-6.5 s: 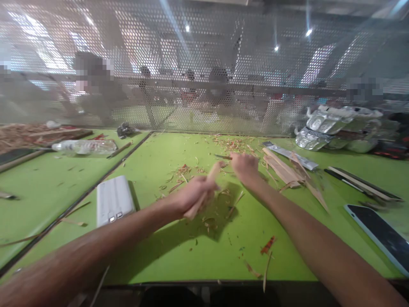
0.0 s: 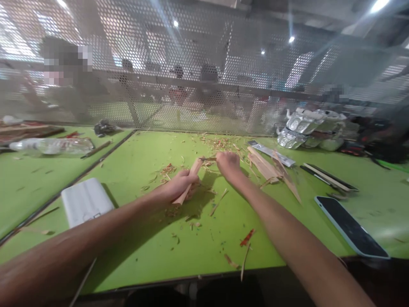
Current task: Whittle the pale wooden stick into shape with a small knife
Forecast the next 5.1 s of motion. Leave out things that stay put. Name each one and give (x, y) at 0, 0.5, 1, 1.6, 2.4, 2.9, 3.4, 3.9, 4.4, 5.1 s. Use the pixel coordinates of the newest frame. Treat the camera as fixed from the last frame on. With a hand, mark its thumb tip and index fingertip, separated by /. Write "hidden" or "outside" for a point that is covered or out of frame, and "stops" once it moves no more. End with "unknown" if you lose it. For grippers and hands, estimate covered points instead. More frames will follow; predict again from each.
pale wooden stick: (190, 179) (191, 182) (200, 196) (192, 183) (191, 185) (189, 187) (189, 185) (190, 183) stops
small carving knife: (213, 159) (213, 160) (239, 150) (211, 161) (213, 160) (213, 163) (214, 160) (218, 158) (213, 161) (214, 160)
left hand: (202, 181)/(197, 180) (205, 182)/(197, 183) (207, 195)/(203, 195) (199, 186)/(196, 187) (200, 187)/(196, 187) (200, 190)/(197, 189) unknown
right hand: (222, 157)/(221, 160) (223, 157)/(222, 161) (242, 156)/(241, 159) (215, 159)/(215, 165) (220, 156)/(219, 161) (221, 158)/(219, 162) (229, 155)/(227, 160) (222, 156)/(220, 160) (219, 158)/(218, 163) (221, 155)/(219, 161)

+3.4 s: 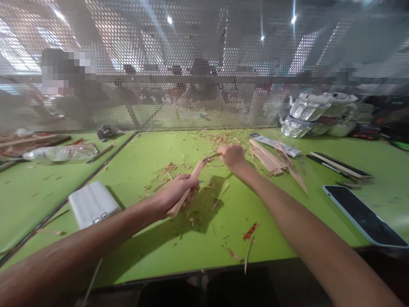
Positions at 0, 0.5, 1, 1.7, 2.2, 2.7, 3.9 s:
small carving knife: (215, 155) (218, 153) (214, 157) (215, 156) (216, 155) (221, 149) (232, 145)
right hand: (230, 150)/(229, 155) (222, 151)/(221, 155) (220, 153)/(219, 158) (221, 150)/(220, 156) (223, 149)/(223, 154) (224, 150)/(223, 154) (233, 150)/(234, 153)

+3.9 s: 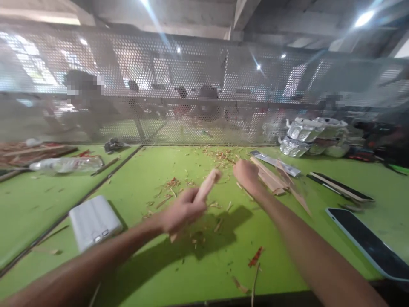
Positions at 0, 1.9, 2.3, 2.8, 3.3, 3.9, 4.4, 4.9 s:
pale wooden stick: (198, 200) (205, 222) (196, 191) (194, 190) (196, 194) (192, 195) (197, 194) (197, 191)
small carving knife: (233, 163) hidden (225, 166) (215, 173) (216, 175) (216, 174) (225, 167) (222, 161)
left hand: (206, 209)/(201, 205) (212, 220)/(209, 216) (202, 201)/(199, 199) (200, 198)/(198, 197) (202, 201)/(201, 200) stops

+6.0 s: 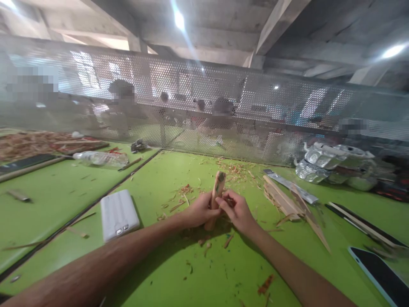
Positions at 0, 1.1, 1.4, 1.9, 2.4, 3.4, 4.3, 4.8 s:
pale wooden stick: (215, 199) (203, 183) (203, 184) (202, 181) (209, 179) (216, 201) (208, 191) (204, 189)
small carving knife: (226, 199) (220, 209) (226, 198) (232, 194) (240, 187) (229, 193) hidden hidden
left hand: (225, 209)/(225, 205) (212, 184)/(209, 186) (211, 184)/(209, 186) (213, 176)/(210, 177) (209, 174)/(209, 175) (227, 210)/(222, 208) (222, 197)/(219, 188) (221, 198)/(215, 187)
right hand: (218, 196)/(224, 204) (212, 208)/(218, 215) (216, 201)/(222, 208) (218, 192)/(217, 195) (226, 188)/(226, 193) (235, 191)/(234, 198) unknown

